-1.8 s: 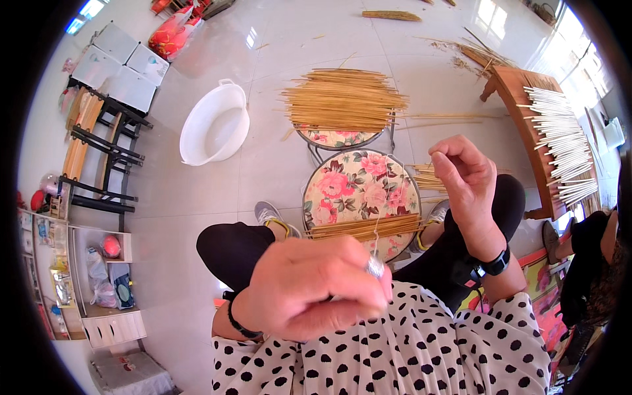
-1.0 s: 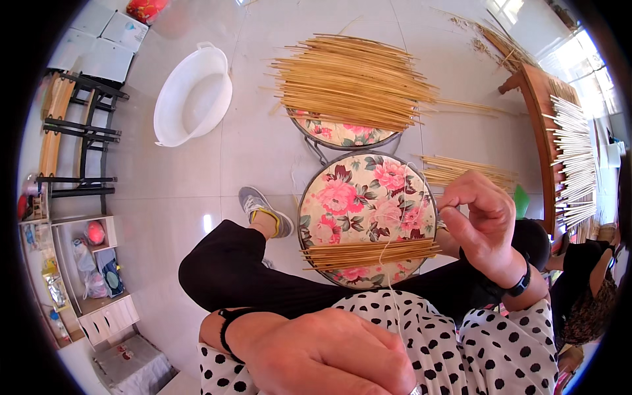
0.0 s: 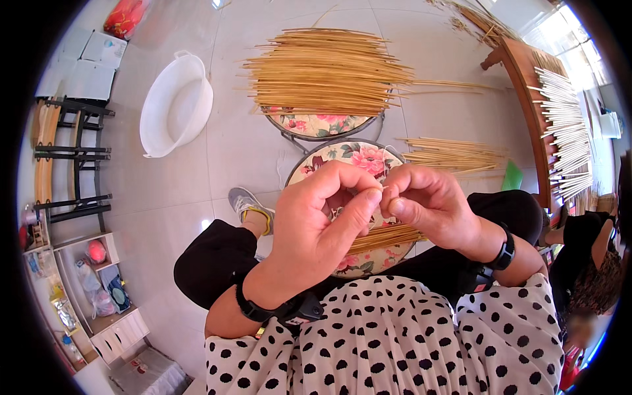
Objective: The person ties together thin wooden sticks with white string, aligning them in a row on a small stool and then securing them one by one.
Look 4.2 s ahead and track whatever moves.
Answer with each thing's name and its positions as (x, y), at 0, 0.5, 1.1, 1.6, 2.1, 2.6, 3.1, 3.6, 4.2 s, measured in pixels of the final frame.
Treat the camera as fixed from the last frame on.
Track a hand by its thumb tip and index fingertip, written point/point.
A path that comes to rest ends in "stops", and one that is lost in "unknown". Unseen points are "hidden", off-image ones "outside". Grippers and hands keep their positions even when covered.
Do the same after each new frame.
white string: (381, 193) (375, 186) (389, 203) (368, 192) (366, 182) (371, 178) stops
left hand: (374, 198)/(373, 194) (372, 179)/(370, 182) (383, 185)/(384, 191) (359, 174)/(358, 175) (363, 176)/(358, 173) (367, 181)/(360, 178) stops
right hand: (390, 206)/(384, 204) (379, 195)/(375, 190) (383, 188)/(395, 180) (385, 173)/(392, 165) (373, 184)/(373, 179) (372, 187)/(371, 179) stops

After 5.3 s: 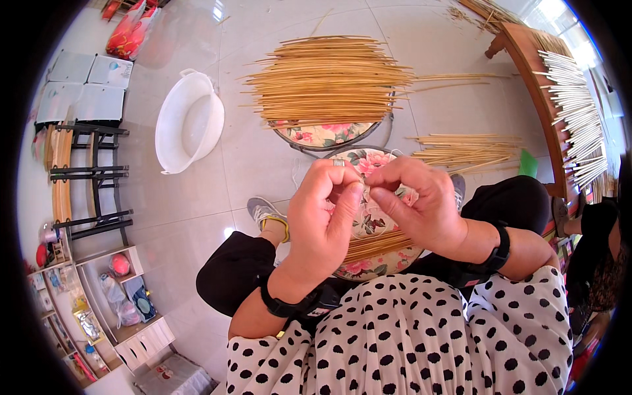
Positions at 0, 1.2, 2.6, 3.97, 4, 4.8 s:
left hand: (359, 186)/(355, 186) (372, 195)/(368, 194) (370, 194)/(367, 190) (364, 192)/(363, 190) (363, 190)/(362, 188) (354, 179)/(353, 172)
right hand: (375, 193)/(373, 184) (378, 179)/(370, 187) (379, 175)/(371, 183) (376, 171)/(373, 174) (375, 174)/(373, 175) (368, 212)/(366, 211)

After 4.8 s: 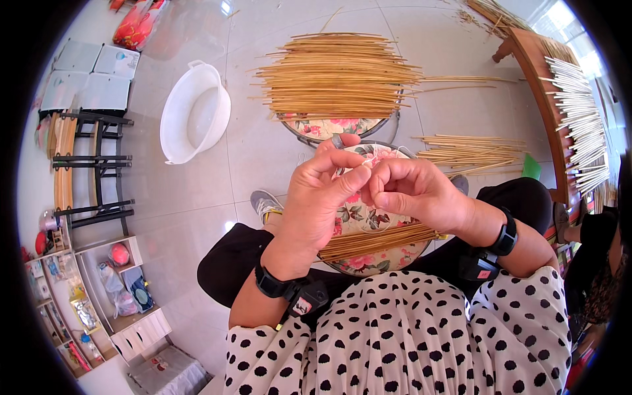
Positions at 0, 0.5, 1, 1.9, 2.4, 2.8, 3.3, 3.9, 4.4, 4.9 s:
white string: (366, 170) (343, 164) (370, 167) (373, 190) (369, 182) (367, 196) (373, 191) (374, 202) (377, 190) (381, 187)
left hand: (364, 170)/(364, 163) (294, 129)/(309, 132) (369, 165)/(374, 164) (369, 162)/(381, 168) (366, 161)/(371, 163) (358, 158)/(361, 162) (365, 163)/(368, 162) (374, 172)/(378, 175) (377, 175)/(377, 180) (382, 186)/(382, 184)
right hand: (377, 203)/(376, 202) (387, 195)/(388, 193) (384, 203)/(384, 202) (382, 204)/(383, 203) (381, 210)/(379, 206) (382, 190)/(382, 186) (379, 185)/(378, 182) (383, 174)/(382, 166) (376, 175)/(392, 171) (385, 177)/(401, 179)

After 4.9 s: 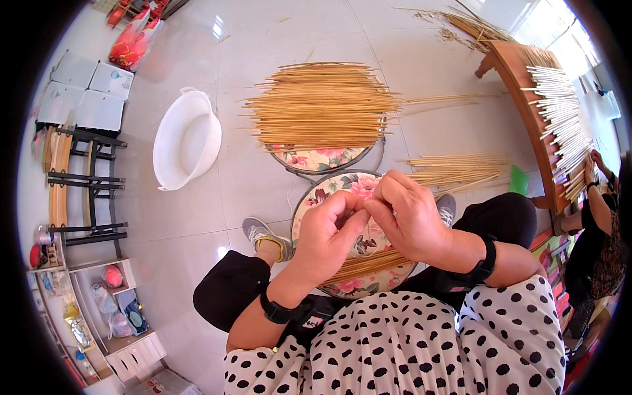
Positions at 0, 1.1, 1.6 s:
left hand: (366, 214)/(366, 212) (360, 204)/(361, 210) (350, 201)/(350, 205)
right hand: (369, 206)/(384, 207) (368, 204)/(375, 198) (371, 190)/(372, 188)

